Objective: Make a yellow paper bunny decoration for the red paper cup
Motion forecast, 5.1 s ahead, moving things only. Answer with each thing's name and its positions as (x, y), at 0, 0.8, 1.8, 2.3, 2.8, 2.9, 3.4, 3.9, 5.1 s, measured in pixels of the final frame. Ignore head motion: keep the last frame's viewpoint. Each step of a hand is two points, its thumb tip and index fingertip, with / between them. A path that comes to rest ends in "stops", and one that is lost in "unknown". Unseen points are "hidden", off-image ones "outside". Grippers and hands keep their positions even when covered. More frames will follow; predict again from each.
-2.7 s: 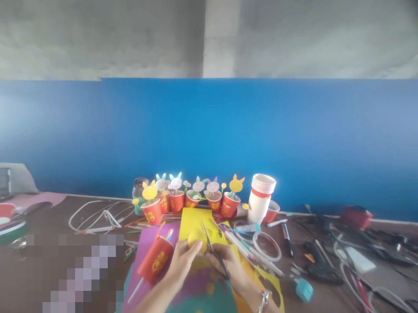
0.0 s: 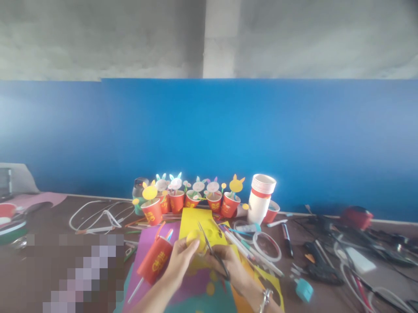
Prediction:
black-handled scissors: (212, 251) (211, 252) (212, 253) (217, 246) (216, 248) (217, 247) (222, 241) (226, 239) (221, 239)
large yellow paper circle: (195, 241) (195, 241) (195, 243) (199, 249) (202, 253) (203, 252) (206, 250) (207, 241) (205, 238)
left hand: (202, 239)/(203, 253) (201, 239)/(201, 251) (200, 239)/(198, 251) (205, 246)/(203, 253) (201, 242)/(196, 233) (201, 241)/(197, 236) (204, 246)/(199, 253) (204, 246)/(197, 252) (202, 243)/(195, 251)
right hand: (202, 258)/(210, 266) (201, 260)/(209, 265) (203, 261)/(212, 269) (207, 253)/(210, 256) (207, 257)/(210, 250) (207, 257)/(210, 251) (212, 249)/(215, 243) (214, 240)/(218, 237) (223, 252)/(223, 250)

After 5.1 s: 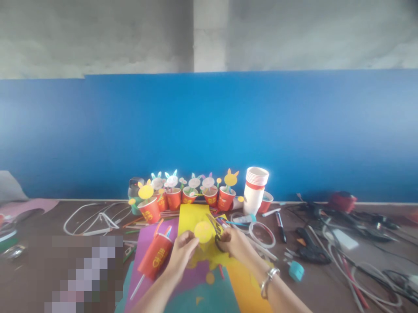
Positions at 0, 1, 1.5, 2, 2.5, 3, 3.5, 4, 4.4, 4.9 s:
large yellow paper circle: (203, 231) (205, 259) (206, 272) (202, 273) (211, 277) (211, 281) (198, 283) stops
red paper cup with straws: (156, 256) (156, 256) (156, 256) (156, 256) (156, 256) (156, 256) (156, 256) (156, 256) (162, 245) (195, 243)
small yellow paper oval: (210, 278) (210, 278) (210, 278) (210, 278) (215, 276) (219, 273) (214, 276) (209, 279) stops
short orange straw piece: (221, 272) (221, 272) (218, 273) (248, 275) stops
left hand: (200, 237)/(194, 245) (197, 235)/(197, 231) (189, 251)/(197, 250) (186, 268)/(193, 270) (197, 268)/(204, 265) (203, 286)/(211, 272) (189, 273)/(203, 255) (179, 255)/(189, 234) (163, 253)/(152, 220) (201, 254)/(186, 209)
right hand: (221, 244)/(222, 242) (216, 255)/(214, 260) (218, 265)/(212, 261) (218, 254)/(214, 251) (222, 252)/(213, 256) (228, 273)/(219, 272) (223, 269)/(216, 269) (219, 256)/(209, 256) (216, 249)/(212, 255) (223, 215)/(213, 219)

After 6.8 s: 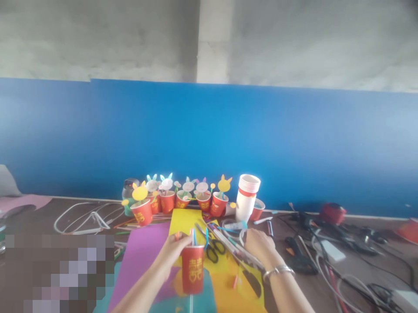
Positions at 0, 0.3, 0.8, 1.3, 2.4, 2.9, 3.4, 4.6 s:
red paper cup with straws: (193, 269) (191, 265) (180, 271) (180, 271) (180, 271) (180, 271) (180, 271) (185, 241)
thin white tape roll: (248, 238) (247, 235) (213, 232) (203, 225) (198, 231) (222, 223) (252, 244) (252, 244)
left hand: (196, 235)/(189, 246) (195, 232)/(186, 247) (187, 229)/(188, 217) (196, 237)/(201, 220) (192, 234)/(194, 241) (187, 231)/(188, 235) (193, 235)/(194, 240) (169, 219)/(163, 206)
right hand: (250, 243)/(244, 243) (246, 236)/(241, 240) (217, 222)/(215, 231) (202, 235)/(195, 231) (205, 239)/(199, 248) (222, 227)/(219, 235) (216, 237)/(211, 231) (191, 250)/(209, 218)

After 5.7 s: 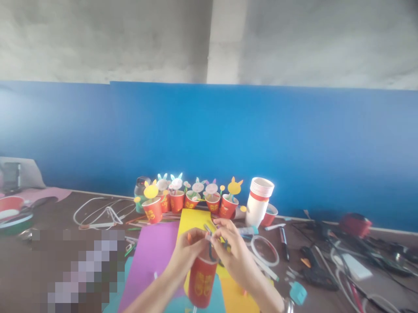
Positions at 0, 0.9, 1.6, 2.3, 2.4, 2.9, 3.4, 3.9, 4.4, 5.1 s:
red paper cup with straws: (202, 280) (205, 285) (205, 279) (207, 285) (206, 286) (207, 281) (204, 270) (204, 255) stops
left hand: (213, 238)/(209, 240) (212, 240)/(208, 252) (212, 242)/(208, 247) (212, 242)/(209, 250) (212, 242)/(209, 249) (210, 238)/(206, 250) (208, 238)/(207, 245) (203, 244)/(209, 253) stops
right hand: (212, 236)/(213, 244) (214, 243)/(218, 245) (214, 245)/(214, 250) (215, 246)/(217, 256) (214, 247)/(217, 257) (212, 244)/(216, 256) (215, 235)/(216, 240) (212, 239)/(208, 247) stops

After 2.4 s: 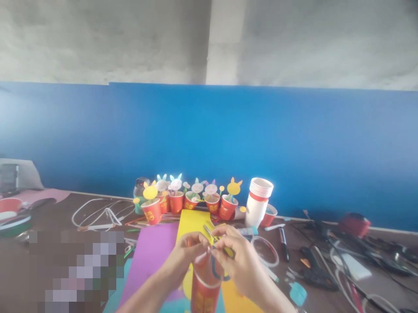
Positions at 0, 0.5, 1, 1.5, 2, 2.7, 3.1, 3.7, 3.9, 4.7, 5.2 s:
large yellow paper circle: (188, 285) (188, 285) (188, 285) (188, 285) (188, 285) (188, 285) (188, 285) (188, 285) (188, 285) (209, 296) (215, 233)
red paper cup with straws: (206, 288) (206, 283) (203, 271) (203, 257) (204, 258) (204, 256) (199, 275) (185, 245) (186, 246) (190, 257) (208, 287)
left hand: (211, 243)/(208, 250) (209, 239)/(206, 251) (208, 239)/(207, 246) (202, 245)/(209, 255) (202, 246)/(206, 256) (202, 245)/(207, 256) (210, 242)/(210, 247) (190, 216)/(190, 218) (191, 217)/(192, 217) (197, 223)/(196, 224) (215, 246)/(213, 246)
right hand: (214, 248)/(216, 259) (212, 245)/(215, 257) (215, 236)/(215, 241) (212, 240)/(207, 248) (209, 238)/(206, 247) (210, 239)/(206, 247) (221, 232)/(220, 240) (222, 256)/(218, 254) (201, 285)/(198, 274) (217, 283)/(212, 283) (221, 231)/(216, 225)

